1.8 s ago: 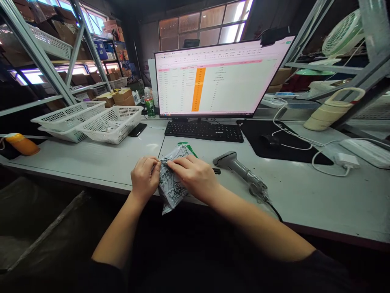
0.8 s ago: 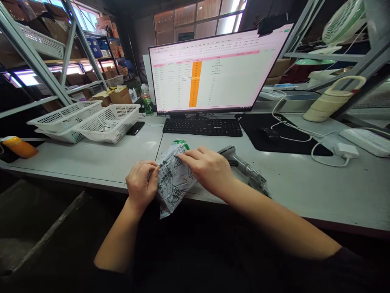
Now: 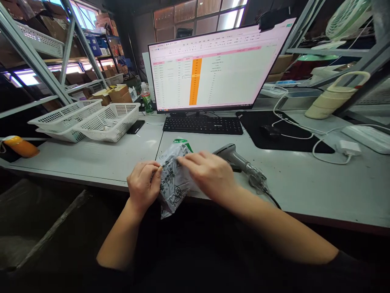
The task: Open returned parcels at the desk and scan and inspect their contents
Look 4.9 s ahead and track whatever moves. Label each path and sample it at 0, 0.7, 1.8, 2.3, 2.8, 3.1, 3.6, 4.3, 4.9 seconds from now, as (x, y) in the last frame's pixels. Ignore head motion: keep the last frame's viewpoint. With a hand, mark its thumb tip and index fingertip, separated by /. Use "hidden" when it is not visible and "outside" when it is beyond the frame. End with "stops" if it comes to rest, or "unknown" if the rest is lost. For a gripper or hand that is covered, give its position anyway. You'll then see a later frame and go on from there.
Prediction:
grey plastic mailer bag with green print: (174, 177) (165, 169) (172, 171) (168, 174) (167, 176) (168, 177) (173, 175) (175, 173) (180, 177)
slim black utility knife: hidden (214, 162) (239, 151) (228, 163) stops
left hand: (160, 168)/(161, 172) (150, 161)/(151, 160) (150, 160)/(150, 164) (152, 161)/(153, 163) (154, 160)/(154, 163) (155, 160)/(166, 158) (164, 173)/(157, 172) (175, 174)/(162, 177) (175, 179)/(177, 162)
right hand: (187, 163)/(178, 160) (177, 166)/(170, 164) (206, 143)/(203, 143) (169, 164)/(166, 156) (165, 170)/(171, 167) (167, 172)/(173, 170) (174, 185)/(182, 184) (178, 187)/(183, 184) (186, 156)/(181, 161)

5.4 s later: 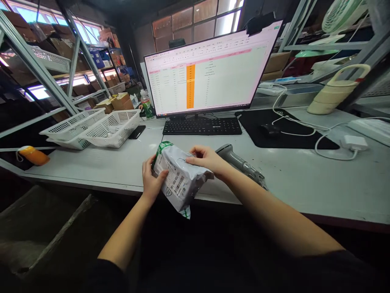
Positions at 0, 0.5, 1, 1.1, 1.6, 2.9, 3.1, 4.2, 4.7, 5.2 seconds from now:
grey plastic mailer bag with green print: (179, 177) (176, 188) (173, 182) (171, 181) (177, 184) (163, 169) (161, 169) (167, 164) (171, 169) (171, 172)
light blue product box: hidden hidden hidden hidden (171, 190) (159, 172) (158, 167) (169, 159) (171, 161) (172, 164)
left hand: (166, 169)/(154, 155) (167, 179)/(171, 176) (174, 199)/(177, 202) (175, 197)/(178, 201) (168, 213)/(171, 216) (164, 191)/(155, 206) (160, 184)/(152, 194) (152, 165)/(159, 166) (156, 173)/(163, 170) (150, 153)/(155, 157)
right hand: (183, 160)/(190, 158) (172, 185)/(175, 186) (183, 183)/(182, 184) (180, 180)/(179, 183) (177, 162)/(169, 163) (161, 152)/(160, 154) (161, 155)/(161, 156) (186, 172)/(182, 174) (191, 170)/(190, 170) (156, 151)/(151, 145)

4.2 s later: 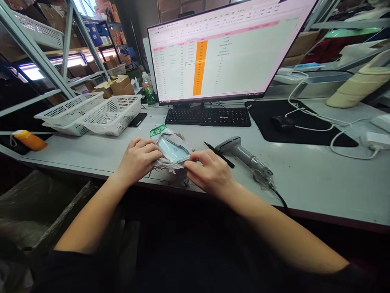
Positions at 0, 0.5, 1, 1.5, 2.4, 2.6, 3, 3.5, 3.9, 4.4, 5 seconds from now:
grey plastic mailer bag with green print: (170, 156) (174, 161) (174, 165) (179, 172) (160, 161) (151, 156) (155, 160) (166, 162) (165, 161) (161, 155) (154, 153)
slim black utility knife: (219, 155) (219, 155) (219, 155) (219, 155) (219, 155) (219, 155) (219, 155) (219, 155) (219, 155) (210, 151) (204, 147)
light blue product box: (172, 151) (174, 153) (175, 157) (176, 161) (178, 163) (169, 150) hidden hidden hidden hidden hidden
left hand: (153, 157)/(161, 158) (157, 165)/(165, 162) (152, 144)/(157, 148) (159, 173)/(160, 184) (137, 164)/(150, 153) (131, 160)/(140, 150) (135, 159)/(140, 152) (156, 172)/(149, 161) (154, 171)/(149, 159) (144, 153)/(137, 138) (137, 146)/(122, 133)
right hand: (190, 166)/(186, 167) (195, 164)/(194, 164) (158, 142)/(153, 134) (163, 137)/(162, 139) (170, 127)/(162, 125) (175, 158)/(170, 149) (178, 173)/(173, 159) (181, 167)/(176, 149) (175, 173)/(175, 147) (204, 150)/(202, 142) (208, 150)/(203, 147)

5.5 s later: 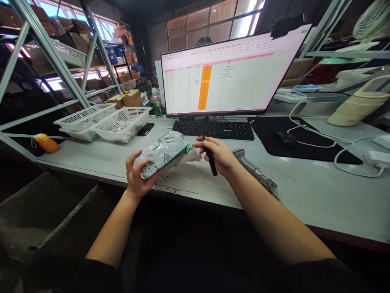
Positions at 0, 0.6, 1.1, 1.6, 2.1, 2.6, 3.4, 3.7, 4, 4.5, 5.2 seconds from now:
grey plastic mailer bag with green print: (163, 155) (165, 176) (173, 166) (167, 154) (168, 158) (172, 159) (174, 161) (173, 161) (169, 161) stops
slim black utility knife: (210, 158) (198, 155) (188, 127) (171, 123) (215, 166) (225, 170) (247, 162) (255, 164) (218, 164) (212, 154) (228, 173)
left hand: (158, 171)/(146, 159) (168, 163)/(166, 145) (173, 145)/(167, 147) (154, 141)/(151, 140) (166, 166)/(166, 168) (171, 166)/(167, 167) (160, 166)/(159, 167) (155, 163)/(154, 164) (162, 161)/(164, 166) (169, 162)/(166, 162) (160, 156)/(161, 166)
right hand: (200, 142)/(195, 141) (181, 150)/(177, 132) (174, 141)/(164, 125) (170, 134)/(161, 125) (177, 164)/(173, 159) (187, 166)/(184, 169) (208, 158)/(203, 160) (213, 155)/(209, 154) (174, 163)/(172, 155) (176, 159)/(178, 161) (186, 165)/(180, 163)

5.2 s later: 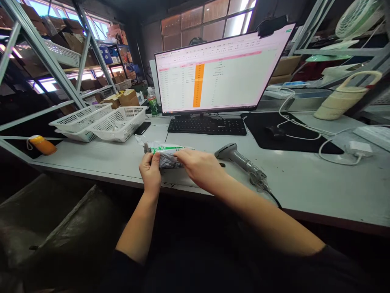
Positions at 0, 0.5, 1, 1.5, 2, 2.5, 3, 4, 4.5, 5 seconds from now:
grey plastic mailer bag with green print: (167, 155) (167, 156) (170, 158) (173, 161) (177, 170) (183, 157) (189, 165) (178, 175) (183, 172) (183, 173)
slim black utility knife: (221, 164) (222, 164) (229, 159) hidden hidden hidden hidden hidden hidden hidden
light blue product box: hidden hidden hidden hidden hidden (169, 156) (174, 153) (154, 169) (179, 162) (185, 171)
right hand: (182, 160)/(176, 158) (179, 159)/(177, 161) (185, 161)/(182, 166) (204, 150)/(194, 145) (164, 160)/(156, 154) (182, 131)/(177, 134) (185, 137)/(184, 135) (154, 171)/(150, 168) (187, 162)/(188, 165) (203, 166)/(208, 167)

